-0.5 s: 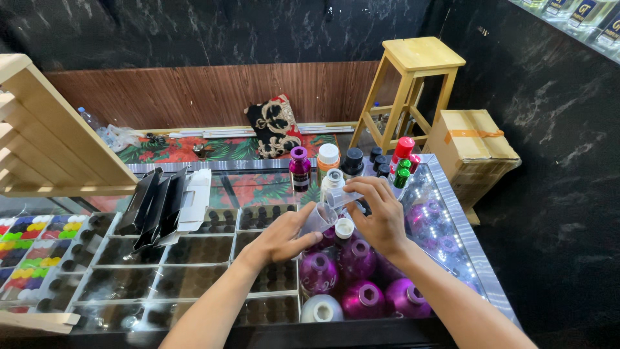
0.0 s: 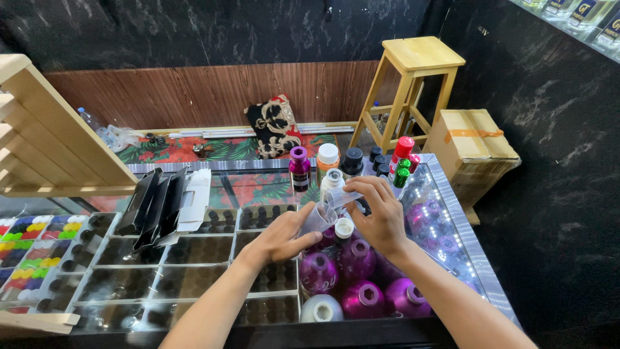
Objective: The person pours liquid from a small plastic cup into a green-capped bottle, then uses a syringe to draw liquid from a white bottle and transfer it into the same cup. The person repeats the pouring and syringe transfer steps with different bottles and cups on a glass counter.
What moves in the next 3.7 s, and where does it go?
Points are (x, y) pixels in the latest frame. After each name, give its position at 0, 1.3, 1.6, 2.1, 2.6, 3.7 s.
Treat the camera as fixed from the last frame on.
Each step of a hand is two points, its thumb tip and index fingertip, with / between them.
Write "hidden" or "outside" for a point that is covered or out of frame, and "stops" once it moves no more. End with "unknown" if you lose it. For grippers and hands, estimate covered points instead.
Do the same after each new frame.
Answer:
wide translucent plastic measuring cup: (318, 220) (317, 220) (317, 220) (313, 214) (298, 196) (283, 185)
narrow translucent plastic measuring cup: (343, 198) (342, 199) (334, 207) (345, 191) (328, 212) (325, 208)
left hand: (326, 239)/(315, 222) (327, 239)/(317, 222) (326, 238)/(315, 223) (322, 234)/(313, 215) (313, 210)/(301, 191) (301, 193)/(284, 178)
right hand: (348, 196)/(345, 189) (348, 197)/(344, 190) (350, 200)/(338, 202) (342, 199)/(349, 177) (324, 220)/(332, 198) (353, 191)/(349, 193)

